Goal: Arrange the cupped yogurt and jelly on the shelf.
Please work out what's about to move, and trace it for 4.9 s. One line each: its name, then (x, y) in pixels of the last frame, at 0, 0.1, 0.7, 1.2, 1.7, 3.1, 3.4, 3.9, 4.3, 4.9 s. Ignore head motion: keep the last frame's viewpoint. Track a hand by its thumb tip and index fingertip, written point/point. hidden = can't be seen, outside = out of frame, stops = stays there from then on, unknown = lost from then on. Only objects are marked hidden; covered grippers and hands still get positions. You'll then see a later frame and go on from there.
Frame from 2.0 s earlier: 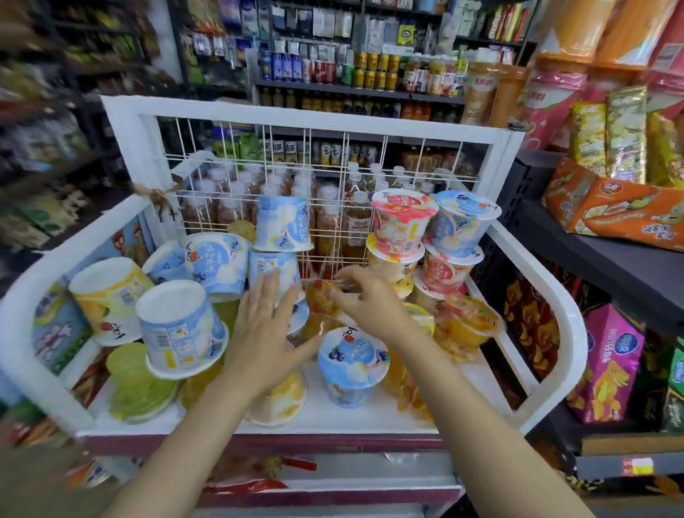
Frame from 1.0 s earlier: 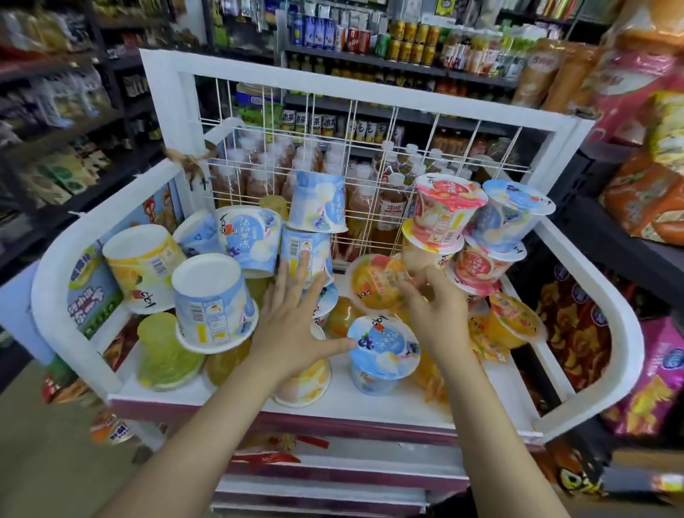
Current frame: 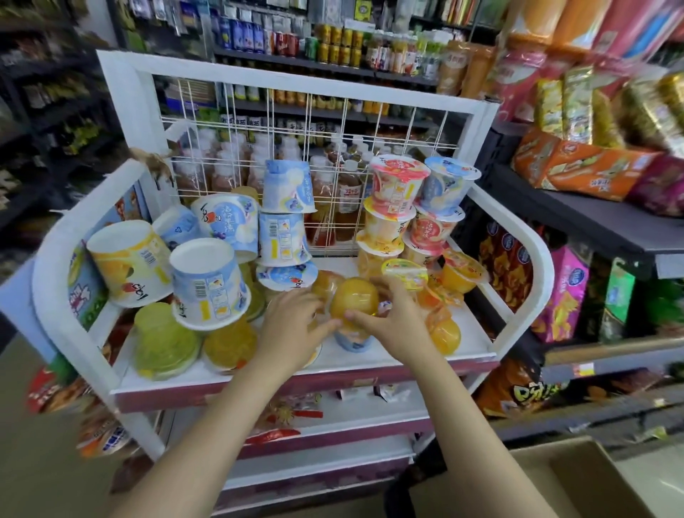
orange jelly cup: (355, 300) (354, 300) (427, 310) (400, 336) (391, 339) (384, 339) stops
blue yogurt cup: (354, 337) (354, 337) (354, 337) (354, 337) (354, 337) (347, 306) (364, 258) (346, 239) (336, 250) (332, 246)
left hand: (344, 317)/(325, 313) (343, 319)/(325, 312) (383, 330)/(365, 313) (357, 344)/(353, 303) (374, 342)/(352, 306) (313, 301)/(303, 284) (326, 285)/(311, 261) (331, 274)/(306, 233) stops
right hand: (346, 312)/(369, 278) (345, 313)/(365, 275) (427, 313)/(442, 283) (405, 347)/(407, 312) (394, 336)/(400, 311) (332, 311)/(348, 272) (350, 261)/(369, 229) (327, 253)/(344, 227) (332, 260)/(337, 243) (332, 253)/(336, 250)

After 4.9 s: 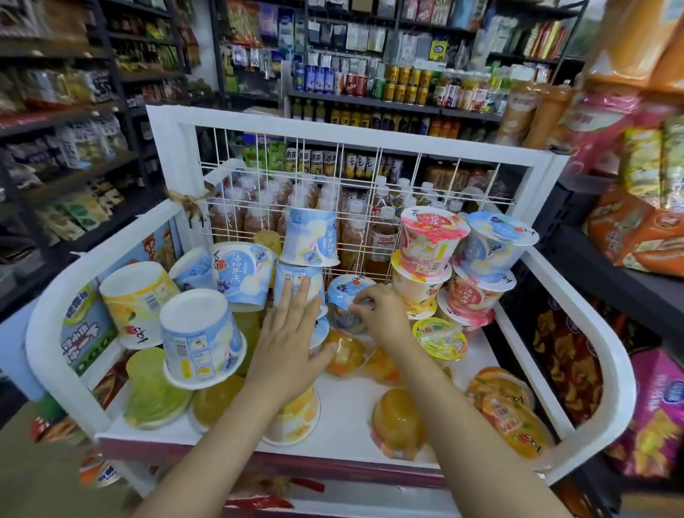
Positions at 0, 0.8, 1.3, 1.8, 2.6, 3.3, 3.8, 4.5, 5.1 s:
blue yogurt cup: (310, 237) (317, 237) (358, 262) (368, 281) (358, 276) stops
blue yogurt cup: (299, 286) (299, 286) (299, 286) (299, 286) (304, 293) (352, 307) (365, 251) (364, 233) (362, 232)
left hand: (337, 339)/(318, 287) (325, 256)/(294, 231) (342, 272)/(341, 224) (362, 298)/(355, 261) (309, 294)/(304, 287) (331, 277)/(333, 265) (362, 272)/(338, 225) (363, 258)/(356, 232) (357, 261)/(338, 224)
right hand: (351, 309)/(356, 305) (320, 263)/(324, 243) (375, 261)/(373, 264) (379, 297)/(381, 276) (368, 283)/(373, 252) (349, 337)/(363, 279) (389, 272)/(396, 253) (371, 259)/(379, 218) (370, 253)/(378, 214)

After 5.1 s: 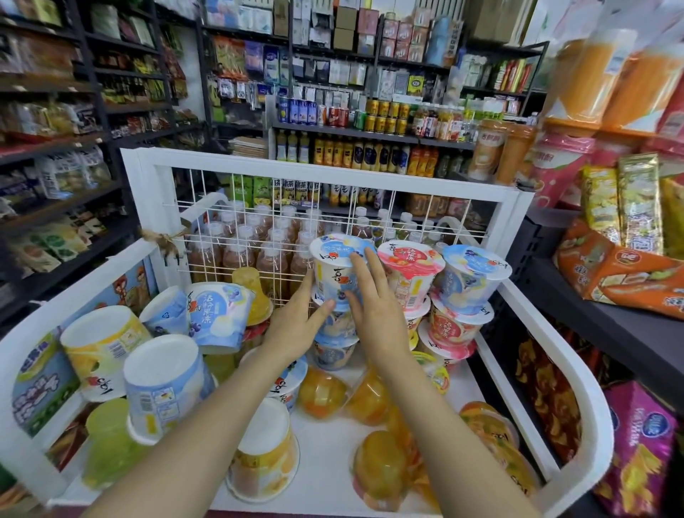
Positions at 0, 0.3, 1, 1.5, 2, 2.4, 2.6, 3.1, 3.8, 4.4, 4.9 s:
yellow yogurt cup: (263, 450) (263, 450) (275, 449) (311, 454) stops
orange jelly cup: hidden hidden (277, 333) (277, 333) (277, 333) (277, 333) (279, 336) (277, 343) (320, 338) (391, 402) (367, 387)
blue yogurt cup: (286, 382) (286, 382) (286, 382) (273, 376) (285, 390) (276, 407) (273, 410) (273, 409) (252, 402) stops
left hand: (335, 297)/(316, 259) (320, 312)/(305, 278) (265, 445)/(263, 412) (275, 397)/(283, 368) (295, 361)/(289, 346) (296, 378)/(285, 365) (289, 377)/(282, 371) (286, 376)/(283, 373) (305, 407)/(301, 379) (311, 435)/(336, 394) (333, 456)/(332, 391)
right hand: (347, 289)/(354, 251) (344, 305)/(357, 262) (265, 471)/(279, 419) (303, 414)/(316, 384) (310, 354)/(302, 362) (261, 333)/(284, 298) (263, 331)/(278, 303) (269, 342)/(276, 318) (328, 331)/(338, 307) (421, 380)/(410, 378) (373, 365)/(376, 348)

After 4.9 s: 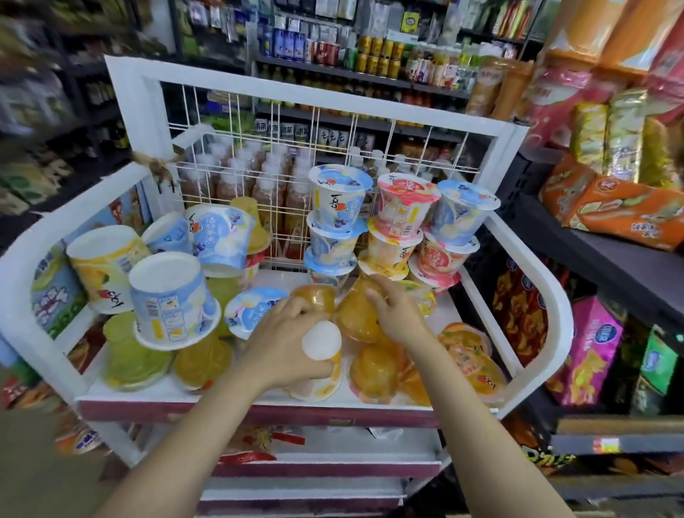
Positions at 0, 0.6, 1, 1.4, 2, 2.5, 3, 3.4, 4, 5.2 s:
orange jelly cup: (361, 310) (358, 299) (355, 296) hidden hidden hidden hidden hidden hidden hidden
blue yogurt cup: (220, 238) (220, 238) (220, 238) (220, 238) (222, 234) (301, 272) (433, 286) (460, 300) stops
blue yogurt cup: (174, 299) (174, 299) (174, 299) (184, 286) (188, 300) (188, 297) (352, 292) (392, 300) (404, 284) (388, 287)
left hand: (334, 361)/(331, 310) (346, 351)/(324, 321) (351, 353)/(328, 316) (239, 281)/(210, 251) (207, 283)/(191, 255) (207, 279)/(184, 253) (376, 277)/(356, 244) (419, 290)/(405, 266) (427, 280)/(404, 242) (225, 290)/(220, 263)
right hand: (368, 288)/(371, 276) (345, 320)/(342, 291) (344, 310)/(354, 285) (290, 284)/(290, 260) (195, 229)/(247, 217) (272, 276)/(314, 241) (404, 290)/(448, 271) (450, 307)/(477, 284) (455, 287)/(469, 258) (233, 226)/(256, 195)

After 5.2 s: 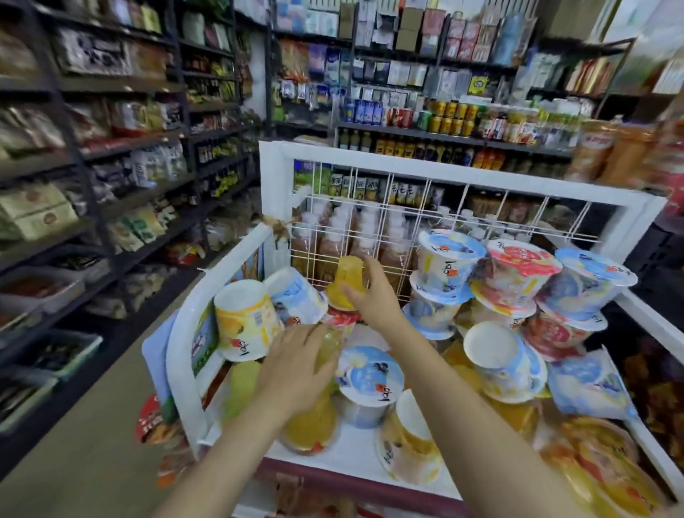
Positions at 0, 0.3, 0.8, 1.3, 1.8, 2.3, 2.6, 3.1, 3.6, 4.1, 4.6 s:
yellow-orange jelly cup: (348, 283) (349, 288) (404, 326) (430, 356) (421, 366) hidden hidden hidden hidden hidden hidden
pink yogurt cup: (341, 323) (341, 323) (341, 323) (341, 323) (341, 323) (341, 323) (339, 307) (344, 314) (359, 314) stops
left hand: (338, 349)/(328, 319) (330, 351)/(329, 325) (357, 361)/(343, 328) (379, 388)/(365, 341) (375, 383)/(364, 340) (371, 376)/(349, 322) (369, 375)/(337, 316) (368, 372)/(335, 313) (367, 375)/(335, 318) (367, 376)/(341, 320) (368, 376)/(341, 318)
right hand: (343, 285)/(363, 255) (334, 280)/(354, 266) (390, 312)/(411, 290) (426, 358)/(441, 324) (404, 362)/(417, 355) (364, 311)/(370, 300) (331, 324)/(335, 295) (330, 323)/(344, 294) (354, 310)/(373, 293) (360, 326)/(371, 311) (349, 322)/(366, 324)

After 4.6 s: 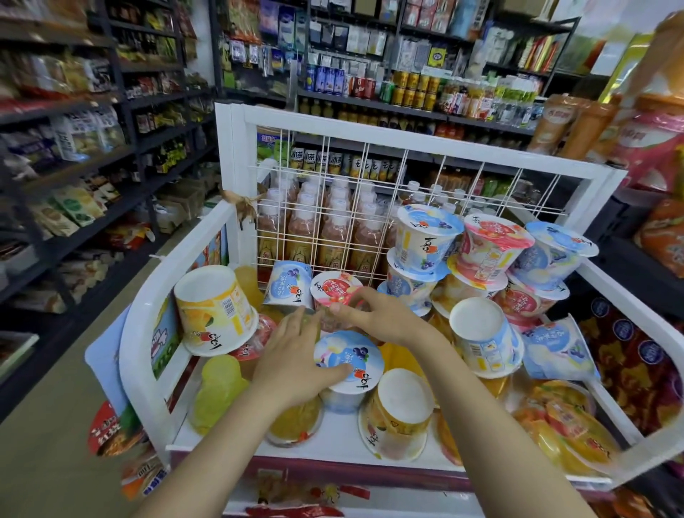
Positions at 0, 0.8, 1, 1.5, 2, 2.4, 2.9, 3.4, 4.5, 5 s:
pink yogurt cup: (336, 296) (337, 294) (341, 294) (347, 293) (353, 304) stops
blue yogurt cup: (290, 285) (290, 285) (290, 285) (290, 285) (298, 273) (313, 266) (323, 279) (321, 282) (320, 277) (326, 278)
left hand: (351, 360)/(319, 302) (351, 361)/(321, 304) (351, 363)/(320, 305) (351, 362)/(320, 304) (351, 360)/(317, 302) (351, 361)/(317, 302) (350, 363)/(314, 302) (350, 363)/(314, 302) (351, 362)/(316, 296) (341, 338)/(322, 297)
right hand: (330, 305)/(345, 306) (320, 302)/(331, 275) (328, 297)/(342, 278) (338, 300)/(340, 271) (291, 307)/(299, 257) (288, 283)/(301, 270) (300, 261)/(325, 278) (308, 270)/(302, 271) (306, 299)/(316, 272) (304, 284)/(309, 266)

